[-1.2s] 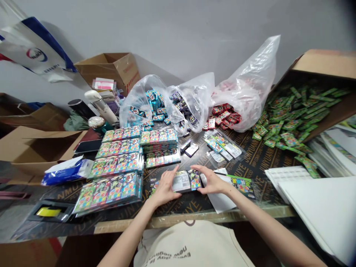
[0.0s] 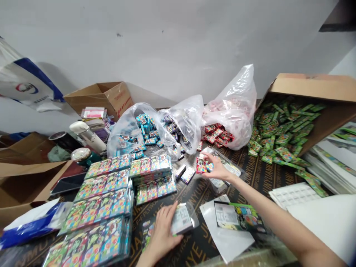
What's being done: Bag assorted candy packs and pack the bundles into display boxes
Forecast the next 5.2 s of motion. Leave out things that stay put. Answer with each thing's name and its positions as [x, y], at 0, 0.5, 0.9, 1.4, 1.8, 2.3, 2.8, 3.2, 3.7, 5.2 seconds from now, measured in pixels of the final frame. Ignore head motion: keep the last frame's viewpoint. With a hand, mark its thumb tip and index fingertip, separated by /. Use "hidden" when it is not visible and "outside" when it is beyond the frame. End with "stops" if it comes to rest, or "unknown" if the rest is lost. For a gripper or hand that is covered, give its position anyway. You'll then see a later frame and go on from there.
clear bag with green printed card: [171, 223] [174, 220] [173, 215] [173, 219] [172, 222] [171, 226] [169, 231] [171, 227] [172, 220] [192, 252]
red candy pack: [204, 165] [198, 211] hidden hidden hidden hidden hidden hidden hidden hidden
green candy pack: hidden hidden hidden hidden hidden [206, 195] [198, 212] [196, 218] hidden hidden
left hand: [177, 234]/[177, 202] [182, 232]/[177, 195] [179, 222]/[175, 195] unknown
right hand: [204, 173]/[202, 153] [203, 228]/[193, 196] [227, 164]/[230, 155] [267, 138]/[278, 136] unknown

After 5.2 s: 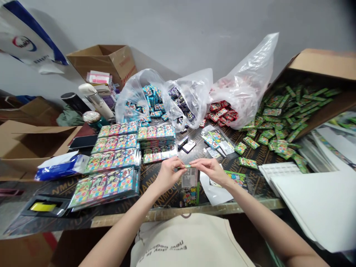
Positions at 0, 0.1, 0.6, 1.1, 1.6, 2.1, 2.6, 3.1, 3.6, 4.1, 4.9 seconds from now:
clear bag with green printed card: [190, 186] [191, 186] [190, 185] [189, 186] [190, 187] [170, 181] [175, 172] [179, 186] stops
left hand: [187, 169]/[188, 171] [186, 169]/[191, 168] [183, 167]/[191, 167] [183, 168]/[183, 170] [188, 167]/[187, 167] [175, 197]/[185, 177] [185, 175]/[190, 163] [176, 168]/[178, 166] [179, 169]/[181, 167] [175, 170]/[175, 171] [178, 175]/[177, 170]
right hand: [199, 164]/[192, 168] [202, 162]/[195, 163] [200, 170]/[200, 172] [195, 158]/[197, 159] [187, 161]/[189, 157] [202, 168]/[204, 168] [203, 167]/[204, 167] [205, 166]/[204, 167] [184, 166]/[190, 160] [180, 159]/[184, 160] [181, 158]/[182, 153]

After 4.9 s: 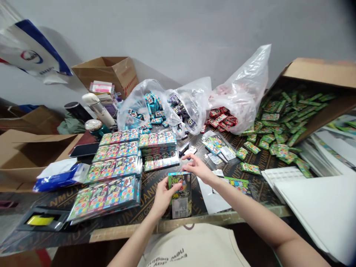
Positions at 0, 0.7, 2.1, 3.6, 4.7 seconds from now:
clear bag with green printed card: [180, 195] [160, 161] stops
clear bag with green printed card: [219, 147] [216, 146] [177, 194] [183, 178] [191, 195]
left hand: [181, 182]/[180, 177] [174, 167]/[176, 159] [186, 188]/[190, 178] [180, 181]/[180, 175] [186, 182]/[187, 177]
right hand: [184, 165]/[185, 159] [216, 150]/[222, 148] [187, 186]/[185, 173] [185, 184]/[183, 180] [197, 177]/[194, 173]

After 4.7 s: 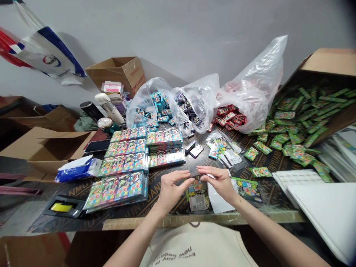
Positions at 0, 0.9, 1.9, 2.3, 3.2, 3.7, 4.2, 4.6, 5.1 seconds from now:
clear bag with green printed card: [196, 193] [198, 195] [180, 191] [173, 189] [171, 192] [174, 188] [174, 184] [175, 186] [170, 189]
blue candy pack: [214, 153] [214, 153] [214, 153] [214, 150] [192, 187] [197, 177] hidden hidden hidden
purple candy pack: [196, 151] [196, 151] [196, 151] [196, 151] [196, 151] [196, 151] [196, 151] [196, 154] [193, 176]
left hand: [192, 180]/[192, 176] [192, 184]/[194, 183] [190, 203]/[191, 178] [191, 191]/[187, 170] [190, 177]/[188, 164] [182, 198]/[182, 170] [183, 193]/[177, 165] [188, 187]/[182, 169] [195, 179]/[189, 178]
right hand: [202, 176]/[199, 172] [208, 188]/[204, 173] [194, 159]/[195, 142] [212, 159]/[211, 143] [198, 206]/[189, 175] [200, 190]/[196, 170] [195, 180]/[194, 164] [192, 163]/[195, 144] [197, 191]/[193, 164]

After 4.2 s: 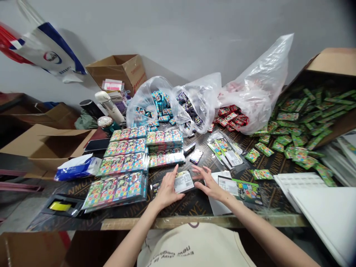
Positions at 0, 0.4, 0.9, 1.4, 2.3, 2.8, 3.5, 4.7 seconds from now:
clear bag with green printed card: [174, 185] [174, 187] [169, 190] [174, 187] [179, 185] [175, 186] [171, 189] [177, 186]
purple candy pack: [196, 156] [196, 156] [193, 180] [201, 176] hidden hidden hidden hidden
red candy pack: hidden hidden hidden [211, 127] [211, 127] [211, 127] [203, 177] [203, 183]
left hand: [182, 194]/[177, 166] [188, 188]/[182, 169] [194, 180]/[188, 179] [187, 199]/[186, 171] [184, 192]/[185, 170] [182, 198]/[183, 175] [202, 177]/[200, 180] [183, 199]/[184, 171]
right hand: [195, 181]/[194, 165] [192, 164]/[195, 144] [196, 193]/[193, 165] [202, 186]/[198, 165] [211, 145]/[213, 136] [210, 131]/[212, 120] [214, 170]/[201, 171] [206, 194]/[203, 171]

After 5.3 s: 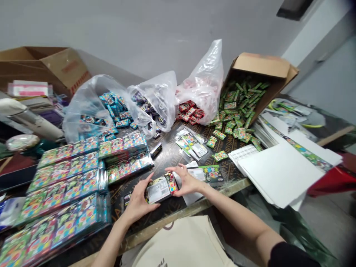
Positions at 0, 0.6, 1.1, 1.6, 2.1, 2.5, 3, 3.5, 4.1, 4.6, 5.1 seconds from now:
clear bag with green printed card: [151, 194] [146, 193] [145, 197] [132, 205] [138, 201] [133, 202] [142, 195] [151, 188] [151, 200] [151, 202] [154, 201]
green candy pack: [220, 156] [220, 156] [197, 161] [163, 185] [152, 191] [161, 204] [171, 178] hidden hidden hidden hidden
left hand: [156, 202]/[152, 175] [157, 196]/[152, 174] [164, 196]/[160, 178] [160, 190]/[164, 184] [148, 184]/[144, 175] [163, 196]/[158, 174] [155, 203]/[148, 175] [152, 181]/[144, 169] [143, 178]/[145, 176] [150, 177]/[150, 173] [151, 180]/[153, 180]
right hand: [176, 195]/[168, 168] [200, 162]/[206, 149] [198, 171]/[203, 151] [158, 203]/[152, 177] [159, 207]/[155, 187] [164, 218]/[149, 192] [172, 190]/[167, 169] [161, 161]/[166, 149] [160, 170]/[160, 162] [160, 171]/[159, 169] [161, 173]/[160, 173]

